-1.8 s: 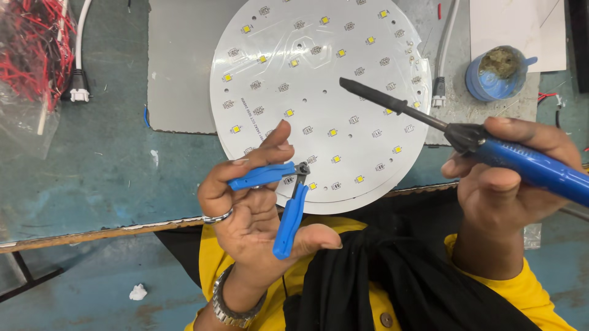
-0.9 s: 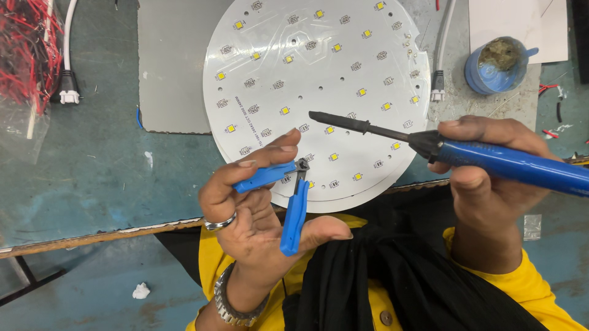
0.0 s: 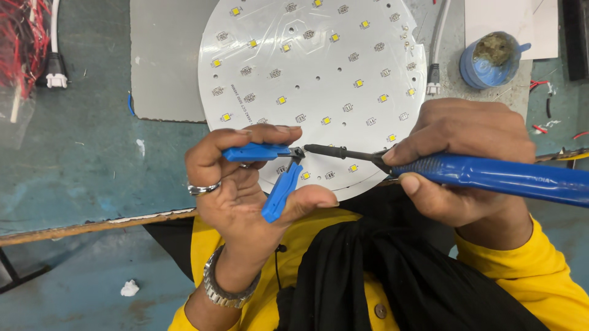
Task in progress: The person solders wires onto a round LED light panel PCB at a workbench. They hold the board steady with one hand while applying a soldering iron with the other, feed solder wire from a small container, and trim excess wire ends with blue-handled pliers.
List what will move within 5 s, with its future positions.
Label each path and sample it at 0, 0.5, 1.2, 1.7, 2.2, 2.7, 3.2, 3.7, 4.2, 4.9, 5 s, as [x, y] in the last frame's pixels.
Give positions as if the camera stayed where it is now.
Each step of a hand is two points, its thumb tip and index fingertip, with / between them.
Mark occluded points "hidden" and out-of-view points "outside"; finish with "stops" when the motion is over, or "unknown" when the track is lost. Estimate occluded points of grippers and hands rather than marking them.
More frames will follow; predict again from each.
blue soldering iron: [451, 170] [448, 183] [453, 173] [444, 181] [441, 168] [436, 184] [434, 186] [431, 167] [443, 176] [469, 181] [474, 179]
blue-handled cutting pliers: [276, 166] [277, 164] [280, 163] [279, 159] [279, 155] [277, 156] [277, 159] [276, 159] [266, 171] [284, 168] [288, 168]
left hand: [328, 202]/[248, 142] [334, 195]/[256, 135] [335, 192]/[260, 133] [336, 190]/[262, 130] [336, 183]/[268, 120] [335, 184]/[267, 119] [333, 188]/[269, 123] [330, 189]/[267, 123] [319, 210]/[248, 135] [331, 226]/[260, 138] [334, 228]/[262, 139]
right hand: [397, 170]/[402, 153] [388, 180]/[391, 163] [410, 178]/[411, 156] [388, 186]/[389, 165] [387, 182]/[378, 158] [377, 194]/[373, 166] [370, 194]/[369, 168] [381, 187]/[370, 157] [402, 190]/[397, 157] [419, 192]/[417, 163] [424, 192]/[420, 162]

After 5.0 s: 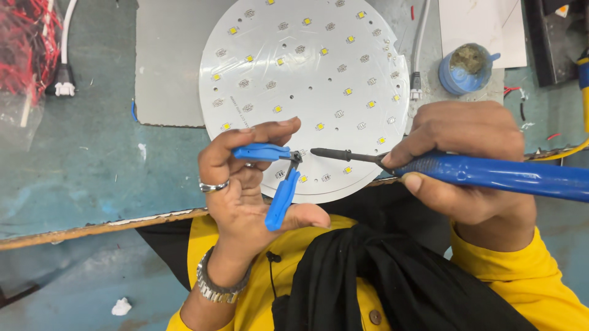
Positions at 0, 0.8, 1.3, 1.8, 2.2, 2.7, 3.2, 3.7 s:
blue soldering iron: [451, 169] [435, 168] [410, 159] [423, 146] [408, 159] [403, 221] [423, 169] [411, 172]
blue-handled cutting pliers: [278, 168] [270, 163] [266, 166] [265, 169] [265, 166] [264, 166] [246, 171] [221, 177]
left hand: [325, 226]/[252, 142] [313, 203]/[245, 138] [314, 197]/[247, 139] [307, 206]/[245, 143] [312, 205]/[248, 141] [312, 201]/[250, 138] [285, 204]/[216, 141] [245, 212]/[183, 134]
right hand: [406, 184]/[402, 158] [390, 180]/[385, 160] [374, 179]/[364, 159] [397, 170]/[381, 139] [372, 180]/[362, 154] [366, 213]/[358, 197] [386, 179]/[379, 154] [385, 185]/[379, 158]

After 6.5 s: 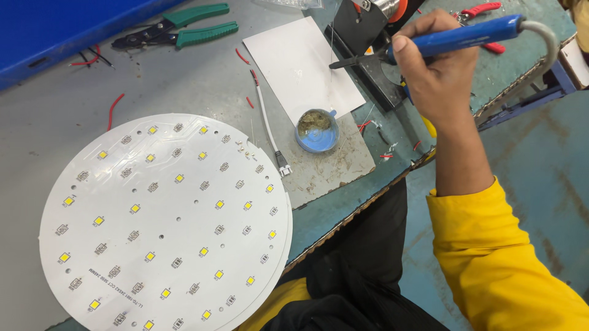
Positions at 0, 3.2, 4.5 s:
blue soldering iron: [425, 46] [427, 54] [333, 208]
blue-handled cutting pliers: hidden outside [286, 324]
round white LED panel: [166, 228] [166, 228] [160, 243]
right hand: [400, 38]/[408, 49] [466, 83]/[463, 73] [321, 232]/[330, 200]

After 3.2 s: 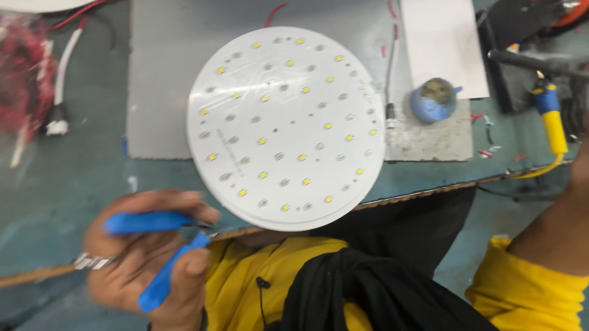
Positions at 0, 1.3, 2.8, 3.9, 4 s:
blue soldering iron: [575, 74] [445, 162] [415, 161] [507, 130] [505, 123]
blue-handled cutting pliers: [170, 241] [357, 243] [277, 86] stops
round white LED panel: [286, 128] [267, 140] [262, 154] stops
left hand: [198, 249]/[151, 199] [371, 280]/[348, 214] [326, 123]/[269, 52] [321, 124]/[277, 51] [323, 122]/[279, 56]
right hand: outside [423, 179]/[442, 156] [413, 193]/[429, 150] [526, 163]/[526, 118] [527, 145]/[511, 108]

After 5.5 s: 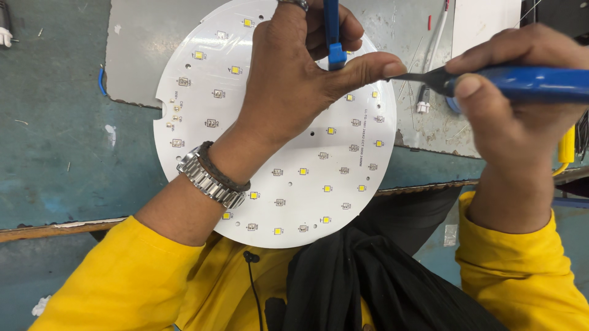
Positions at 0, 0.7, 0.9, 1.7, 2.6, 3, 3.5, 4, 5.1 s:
blue soldering iron: [488, 84] [490, 85] [486, 88] outside hidden hidden hidden hidden hidden
blue-handled cutting pliers: [335, 46] [333, 45] [332, 45] [290, 55] [418, 79] [478, 36] [385, 60] [379, 61] [421, 52]
left hand: [394, 75]/[343, 25] [392, 78]/[340, 36] [393, 78]/[339, 31] [328, 93]/outside [442, 149]/outside [375, 93]/outside [289, 127]/[290, 55] stops
right hand: [458, 79]/[468, 71] [463, 80]/[477, 71] [462, 81]/[472, 77] outside outside [546, 37]/outside [398, 93]/outside [393, 95]/outside [435, 93]/outside

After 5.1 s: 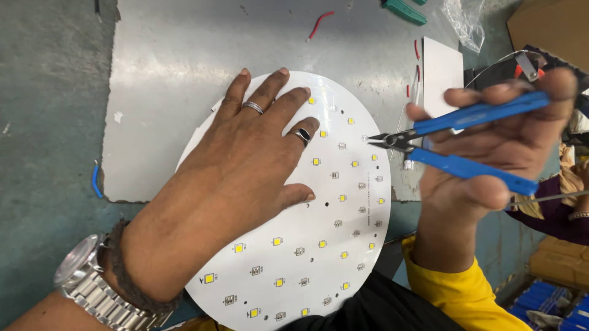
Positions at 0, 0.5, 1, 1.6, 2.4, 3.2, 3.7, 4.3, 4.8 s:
blue-handled cutting pliers: [449, 143] [428, 147] [443, 194] [444, 147] [413, 146] [416, 143] [417, 141] [416, 146] [489, 191]
left hand: [305, 194]/[306, 125] [304, 193]/[302, 126] [441, 242]/[436, 222] [368, 180]/[369, 104] [330, 195]/[326, 126] [331, 195]/[326, 128] [331, 194]/[328, 123] [324, 197]/[322, 127] [364, 237]/[343, 173]
right hand: [484, 194]/[542, 82] [454, 195]/[508, 96] outside/[515, 70] [551, 205]/[556, 92] [491, 182]/[489, 98] [496, 167]/[491, 103] [500, 175]/[493, 97] [496, 172]/[490, 111] [554, 235]/[564, 172]

